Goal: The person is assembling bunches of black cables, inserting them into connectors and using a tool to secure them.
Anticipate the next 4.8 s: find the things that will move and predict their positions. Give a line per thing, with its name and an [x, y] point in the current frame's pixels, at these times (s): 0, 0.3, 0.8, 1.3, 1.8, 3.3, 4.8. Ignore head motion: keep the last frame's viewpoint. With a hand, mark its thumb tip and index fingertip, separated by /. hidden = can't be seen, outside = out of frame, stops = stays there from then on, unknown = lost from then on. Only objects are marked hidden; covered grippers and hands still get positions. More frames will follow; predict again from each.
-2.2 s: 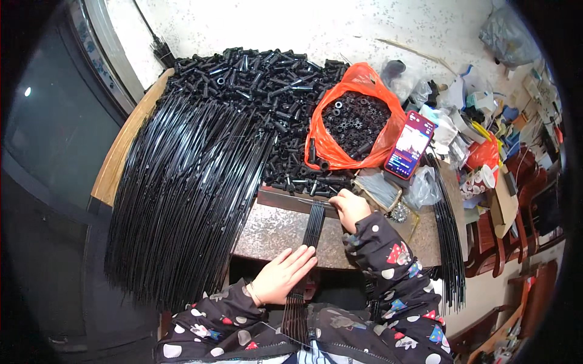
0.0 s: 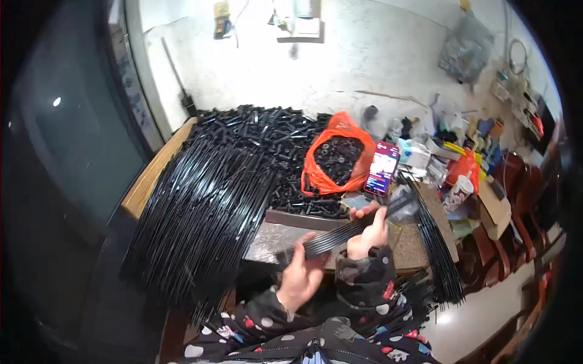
bunch of thin black rods: [339, 237] [341, 240] [308, 299] [312, 281] [307, 287] [308, 299] [299, 308]
long black plastic connector: hidden hidden hidden hidden [277, 144] [283, 216] [275, 259]
left hand: [294, 243]/[315, 241] [314, 267]/[311, 236] [298, 253]/[321, 233] [280, 161]/[283, 154] [279, 152]/[275, 155] [289, 219]/[284, 217] [294, 267]/[299, 260]
right hand: [374, 211]/[359, 209] [349, 228]/[336, 222] [309, 259]/[302, 256] [317, 254]/[312, 254] [313, 256]/[307, 256] [318, 262]/[315, 259] [307, 272]/[313, 266]

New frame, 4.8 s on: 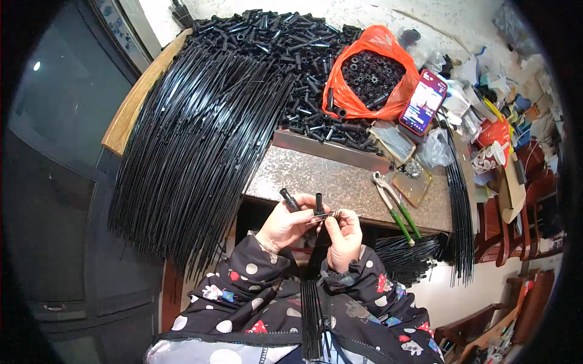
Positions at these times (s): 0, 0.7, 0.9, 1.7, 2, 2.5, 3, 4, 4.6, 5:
long black plastic connector: [290, 200] [288, 203] [288, 200] [290, 203] [288, 202] [289, 207] [291, 216] [282, 215] [326, 191] [315, 188]
short black plastic connector: [319, 205] [320, 206] [319, 203] [321, 206] [320, 205] [322, 207] [323, 207] [308, 223] [322, 214] [319, 214]
left hand: [313, 213]/[319, 204] [313, 214]/[320, 205] [312, 211]/[318, 202] [313, 213]/[319, 202] [312, 213]/[317, 201] [316, 214]/[320, 201] [319, 223]/[320, 204] [305, 232]/[303, 221] [324, 198]/[334, 192] [316, 202]/[325, 187]
right hand: [328, 221]/[336, 213] [327, 218]/[333, 212] [327, 219]/[334, 213] [330, 217]/[336, 211] [330, 217]/[336, 211] [329, 218]/[335, 212] [329, 219]/[335, 211] [318, 230]/[302, 227] [322, 226]/[317, 227] [320, 227]/[314, 227]

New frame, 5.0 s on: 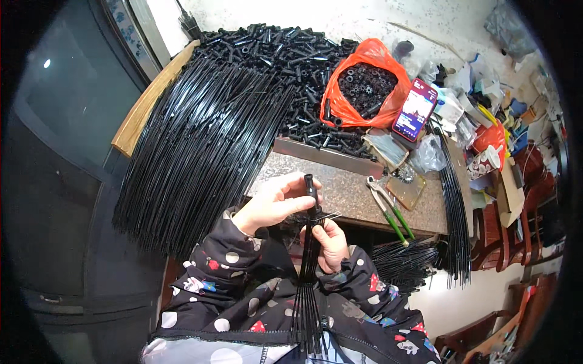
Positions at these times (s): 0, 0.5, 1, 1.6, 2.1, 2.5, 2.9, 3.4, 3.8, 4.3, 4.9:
bunch of thin black rods: [308, 269] [308, 269] [308, 267] [308, 271] [310, 270] [317, 276] [323, 238] [300, 246] [307, 235] [306, 230] [284, 204]
long black plastic connector: [311, 187] [315, 191] [312, 194] [309, 202] [337, 207] [324, 250] [348, 194] [314, 219] [315, 199] [314, 206] [291, 190]
short black plastic connector: [314, 213] [312, 214] [311, 216] [310, 223] [331, 225] [336, 220] [340, 214] [313, 236] [313, 219] [310, 224] hidden
left hand: [311, 201]/[320, 188] [313, 201]/[322, 187] [312, 208]/[316, 198] [309, 226]/[313, 210] [324, 234]/[325, 215] [310, 263]/[310, 252] [315, 237]/[324, 196] [306, 251]/[314, 230] [322, 236]/[324, 212] [324, 230]/[322, 225] [321, 215]/[313, 205]
right hand: [316, 226]/[310, 227] [314, 225]/[310, 226] [314, 225]/[309, 225] [313, 232]/[308, 230] [333, 233]/[321, 226] [318, 265]/[309, 260] [331, 226]/[330, 218] [313, 249]/[317, 237] [313, 230]/[323, 221] [315, 228]/[329, 205] [390, 234]/[394, 216]

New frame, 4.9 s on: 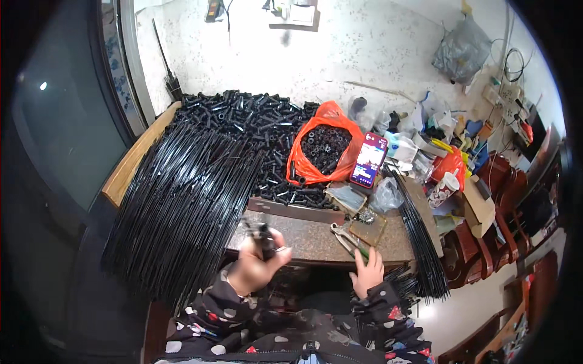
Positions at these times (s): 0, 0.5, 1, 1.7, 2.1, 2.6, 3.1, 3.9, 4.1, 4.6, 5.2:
bunch of thin black rods: [261, 248] [262, 230] [269, 246] [259, 230] [258, 229] [252, 234] [262, 234] [246, 233] [236, 236] [245, 235] [253, 235]
long black plastic connector: [265, 237] [269, 212] [274, 221] [267, 215] [268, 215] [260, 216] [272, 217] [248, 216] [240, 226] [250, 214] [264, 215]
short black plastic connector: hidden hidden [273, 252] hidden hidden hidden hidden hidden [244, 244] [250, 237] hidden
green-handled pincers: [353, 244] [327, 265] [311, 292] [319, 260] [313, 260] [307, 262] [297, 277] [308, 257] [318, 251] [329, 252] [309, 280]
left hand: [290, 254]/[283, 246] [300, 263]/[278, 199] [300, 284]/[297, 237] [296, 262]/[282, 231] [292, 266]/[278, 232] [289, 264]/[272, 231] [292, 247]/[280, 237] [274, 243]/[264, 227] [261, 252]/[256, 241] [258, 246]/[261, 240] [260, 251]/[263, 227]
right hand: [358, 269]/[359, 253] [345, 295]/[349, 284] [323, 316]/[314, 314] [330, 287]/[331, 265] [335, 273]/[337, 250] [328, 275]/[327, 251] [300, 311]/[286, 296] [321, 293]/[318, 275] [339, 289]/[334, 271] [357, 263]/[350, 263] [335, 300]/[321, 301]

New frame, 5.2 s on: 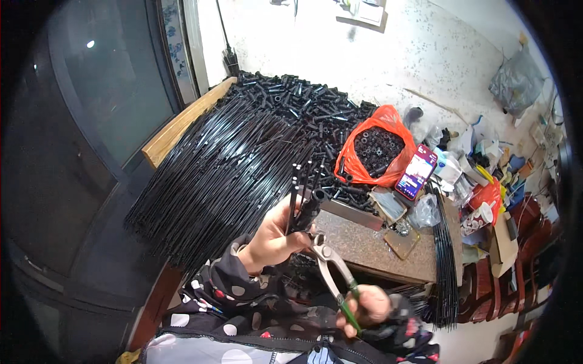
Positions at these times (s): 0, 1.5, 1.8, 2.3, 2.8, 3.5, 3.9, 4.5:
bunch of thin black rods: [299, 221] [306, 225] [307, 228] [308, 221] [312, 222] [321, 242] [314, 247] [353, 240]
long black plastic connector: [313, 204] [319, 207] [320, 212] [309, 210] [315, 216] [328, 237] [323, 242] [364, 235]
green-handled pincers: [338, 278] [331, 273] [336, 274] [371, 239] [382, 230] [393, 218] [383, 225] [411, 221]
left hand: [304, 239]/[308, 215] [338, 258]/[326, 225] [339, 253]/[322, 232] [341, 245]/[333, 217] [341, 243]/[332, 219] [341, 265]/[339, 242] [337, 272]/[333, 248] [373, 261]/[372, 238]
right hand: [357, 302]/[343, 300] [332, 300]/[324, 283] [335, 304]/[321, 284] [360, 259]/[360, 258] [395, 232]/[395, 230] [400, 236]/[403, 224] [397, 235]/[397, 225] [380, 237]/[387, 232]

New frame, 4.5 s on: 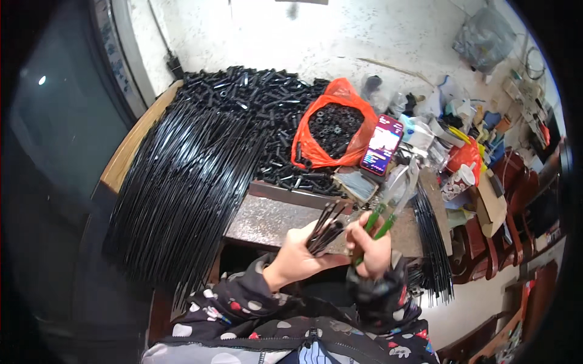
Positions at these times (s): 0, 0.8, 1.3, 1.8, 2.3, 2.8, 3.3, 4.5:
bunch of thin black rods: [321, 238] [316, 244] [310, 243] [308, 250] [242, 223] [267, 236] [276, 234] [233, 241]
long black plastic connector: [332, 231] [332, 235] [324, 235] [321, 242] [242, 204] [275, 223] [286, 222] [237, 236]
green-handled pincers: [389, 205] [368, 276] [385, 257] [383, 272] [328, 253] [318, 280] [326, 277] [347, 233]
left hand: [348, 259]/[343, 233] [333, 255]/[315, 218] [332, 260]/[321, 223] [333, 266]/[313, 226] [267, 264]/[275, 199] [304, 255]/[291, 239] [308, 246]/[292, 240] [260, 252]/[249, 247]
right hand: [354, 227]/[362, 220] [323, 259]/[329, 251] [321, 257]/[331, 248] [315, 263]/[327, 255] [330, 287]/[321, 279] [328, 308]/[309, 281] [331, 302]/[319, 289] [350, 249]/[363, 238]

